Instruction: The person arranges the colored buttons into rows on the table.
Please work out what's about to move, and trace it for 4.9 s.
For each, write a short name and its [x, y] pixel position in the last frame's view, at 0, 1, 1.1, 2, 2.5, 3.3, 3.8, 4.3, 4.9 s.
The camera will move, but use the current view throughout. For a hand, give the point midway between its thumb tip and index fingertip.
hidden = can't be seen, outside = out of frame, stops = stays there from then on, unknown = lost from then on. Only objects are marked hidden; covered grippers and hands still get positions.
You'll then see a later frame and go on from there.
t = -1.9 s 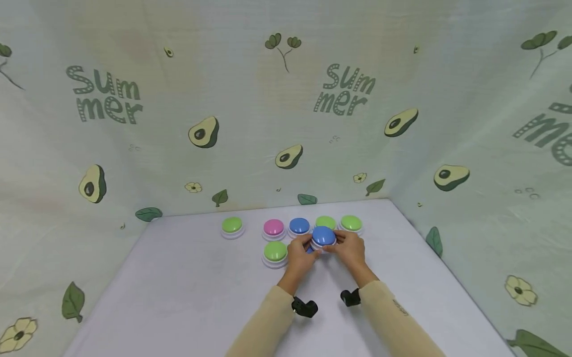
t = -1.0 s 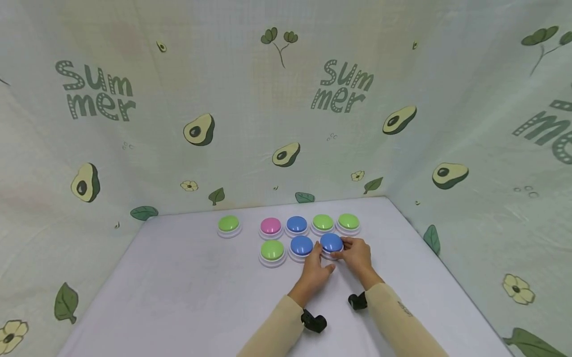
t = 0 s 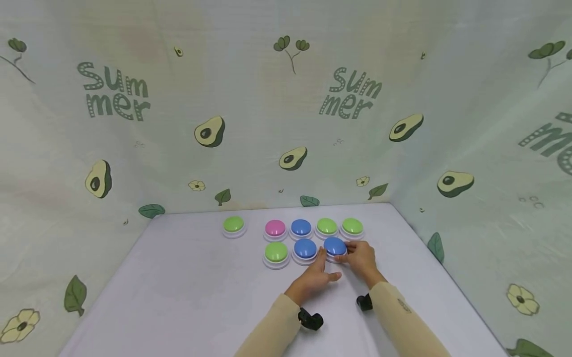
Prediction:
green button with white base: [233, 226] [233, 226] [233, 226] [233, 226] [233, 226] [233, 224] [234, 235] [234, 249] [235, 254]
left hand: [336, 264] [335, 263] [335, 264] [278, 245] [235, 229] [232, 225] [236, 237] [234, 251] [231, 257]
right hand: [344, 254] [344, 255] [344, 256] [307, 238] [257, 245] [252, 252] [245, 254] stops

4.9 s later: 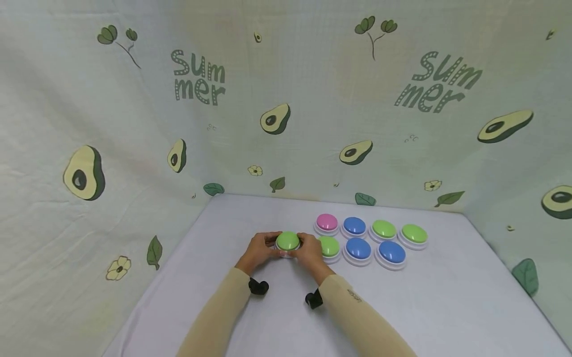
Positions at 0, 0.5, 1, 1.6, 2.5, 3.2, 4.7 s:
green button with white base: [288, 243] [288, 244] [289, 244] [288, 245] [345, 234] [411, 240] [435, 258]
left hand: [284, 246] [284, 247] [283, 246] [281, 249] [338, 237] [400, 248] [431, 270]
right hand: [294, 246] [293, 246] [293, 247] [293, 247] [352, 237] [420, 246] [443, 263]

